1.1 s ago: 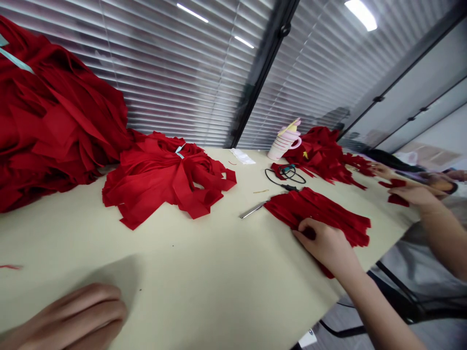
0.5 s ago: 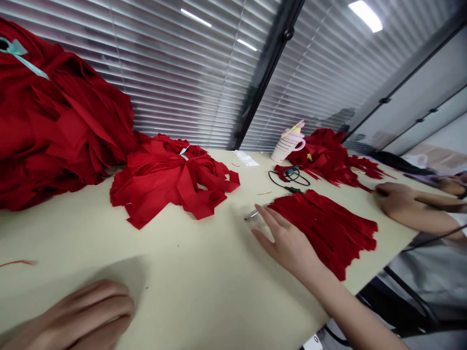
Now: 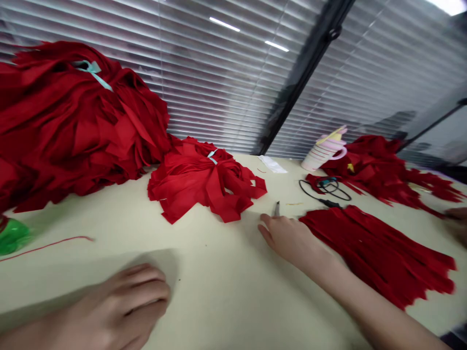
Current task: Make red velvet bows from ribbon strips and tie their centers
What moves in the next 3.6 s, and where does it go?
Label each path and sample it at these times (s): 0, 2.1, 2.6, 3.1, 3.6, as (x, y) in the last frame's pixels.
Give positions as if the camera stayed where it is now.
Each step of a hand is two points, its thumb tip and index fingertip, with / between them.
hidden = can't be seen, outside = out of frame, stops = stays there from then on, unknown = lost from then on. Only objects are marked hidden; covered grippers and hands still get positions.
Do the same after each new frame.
small metal thread snips: (277, 211) (270, 222) stops
left hand: (150, 312)/(179, 319) (152, 305)/(182, 279) (157, 327)/(180, 299) (158, 316)/(185, 272) (161, 295)/(191, 271)

